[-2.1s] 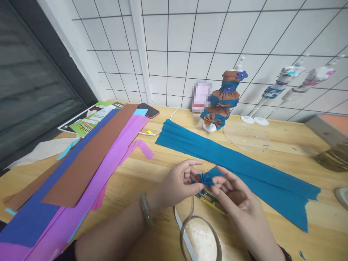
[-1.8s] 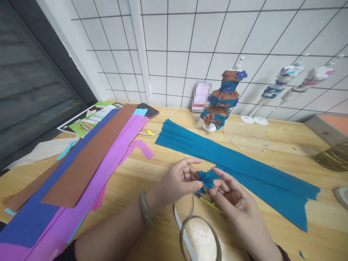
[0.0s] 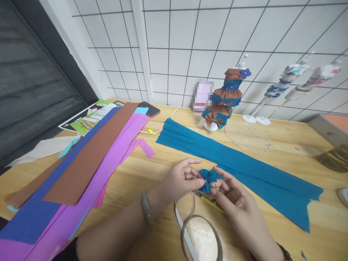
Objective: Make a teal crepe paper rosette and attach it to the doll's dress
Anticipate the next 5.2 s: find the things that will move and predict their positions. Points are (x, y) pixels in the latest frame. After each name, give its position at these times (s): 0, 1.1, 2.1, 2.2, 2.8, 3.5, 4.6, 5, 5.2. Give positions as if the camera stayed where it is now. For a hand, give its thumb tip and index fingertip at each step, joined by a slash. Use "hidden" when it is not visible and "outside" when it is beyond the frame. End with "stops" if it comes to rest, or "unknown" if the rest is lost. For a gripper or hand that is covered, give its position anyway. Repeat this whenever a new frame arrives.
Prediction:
teal crepe paper rosette: (207, 181) (207, 182) (206, 187) (206, 188) (206, 191) (205, 185) (205, 184) (209, 184) (210, 184)
left hand: (209, 183)/(202, 164) (208, 186)/(204, 165) (208, 186)/(205, 167) (208, 188)/(206, 167) (208, 192)/(209, 170) (208, 187)/(205, 166) (208, 186)/(205, 164) (207, 190)/(206, 164) (208, 190)/(204, 159)
right hand: (212, 185)/(214, 169) (219, 181)/(220, 165) (217, 186)/(218, 169) (216, 187)/(216, 169) (214, 188)/(216, 169) (216, 183)/(217, 165) (213, 184)/(214, 167) (216, 181)/(217, 167) (217, 182)/(217, 167)

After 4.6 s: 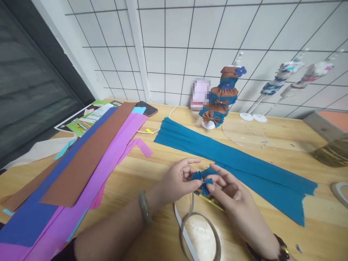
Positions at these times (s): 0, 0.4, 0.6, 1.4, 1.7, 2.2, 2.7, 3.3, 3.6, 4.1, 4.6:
teal crepe paper rosette: (202, 182) (206, 182) (207, 182) (204, 188) (204, 189) (204, 186) (206, 183) (208, 181) (204, 183) (202, 180) (202, 181)
left hand: (205, 184)/(202, 162) (204, 188)/(203, 162) (205, 187)/(201, 157) (204, 192)/(207, 165) (204, 189)/(205, 164) (204, 186)/(203, 163) (205, 184)/(203, 162) (205, 187)/(204, 164) (205, 185)/(204, 163) (202, 180)/(200, 159) (203, 183)/(200, 159)

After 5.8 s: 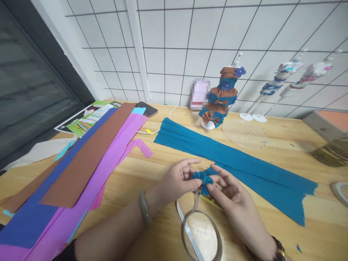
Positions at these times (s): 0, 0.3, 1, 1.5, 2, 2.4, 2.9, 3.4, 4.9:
teal crepe paper rosette: (203, 181) (203, 182) (203, 184) (203, 182) (203, 183) (204, 184) (213, 179) (211, 180) (202, 182)
left hand: (205, 182)/(201, 162) (205, 182)/(200, 162) (206, 184)/(202, 164) (206, 187)/(202, 162) (205, 192)/(206, 161) (205, 192)/(209, 162) (206, 182)/(204, 161) (198, 170)/(196, 160) (201, 178)/(199, 158)
right hand: (209, 182)/(212, 166) (209, 181)/(212, 167) (212, 180)/(213, 166) (210, 183)/(211, 167) (210, 181)/(210, 167) (209, 182)/(210, 167) (218, 178)/(215, 163) (218, 179)/(214, 164) (210, 184)/(210, 167)

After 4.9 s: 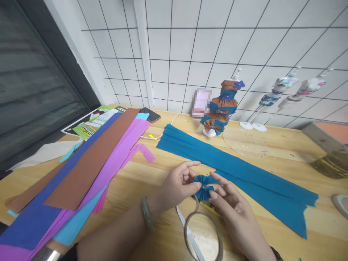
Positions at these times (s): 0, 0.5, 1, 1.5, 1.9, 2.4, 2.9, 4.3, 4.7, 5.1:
teal crepe paper rosette: (203, 188) (202, 188) (210, 193) (228, 178) (232, 176) (254, 171) (264, 171) (252, 174) (239, 178) (225, 179)
doll form in brown and teal dress: (222, 108) (222, 108) (222, 108) (222, 108) (222, 108) (222, 108) (217, 110) (226, 102) (170, 128) (176, 138)
left hand: (203, 185)/(201, 164) (203, 183)/(200, 167) (204, 179)/(203, 172) (197, 171)/(196, 165) (198, 163)/(195, 157) (215, 135)/(213, 132) (208, 127)/(204, 125) (209, 126)/(207, 122) (174, 153)/(169, 143) (174, 160)/(169, 146)
right hand: (211, 190)/(211, 174) (213, 198)/(206, 184) (212, 200)/(210, 193) (229, 180)/(232, 183) (232, 178)/(231, 177) (260, 175)/(256, 178) (276, 172)/(263, 176) (262, 176)/(255, 181) (243, 179)/(243, 185) (226, 182)/(230, 187)

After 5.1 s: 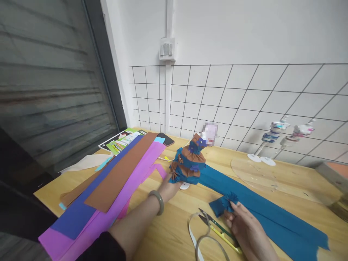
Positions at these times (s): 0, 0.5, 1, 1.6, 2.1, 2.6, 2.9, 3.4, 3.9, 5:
teal crepe paper rosette: (231, 202) (221, 201) (220, 204) (204, 191) (198, 193) (195, 196) (193, 196) (192, 195) (195, 187) (189, 187)
left hand: (187, 180)/(183, 167) (184, 183)/(183, 176) (181, 190)/(183, 185) (186, 184)/(186, 181) (188, 180)/(190, 173) (174, 175)/(181, 172) (179, 176)/(184, 174) (180, 178)/(184, 175) (186, 189)/(185, 174) (189, 189)/(191, 179)
right hand: (231, 203)/(236, 210) (223, 204)/(225, 205) (220, 205)/(224, 210) (205, 193)/(206, 194) (199, 195)/(198, 193) (194, 199)/(193, 195) (193, 198)/(192, 195) (192, 198)/(192, 197) (195, 193)/(196, 186) (193, 192)/(197, 184)

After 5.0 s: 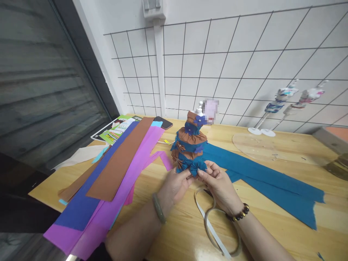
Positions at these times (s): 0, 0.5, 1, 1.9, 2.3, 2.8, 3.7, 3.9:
left hand: (196, 168)/(196, 159) (194, 168)/(196, 158) (193, 168)/(196, 158) (195, 169)/(196, 160) (195, 169)/(196, 160) (192, 169)/(195, 166) stops

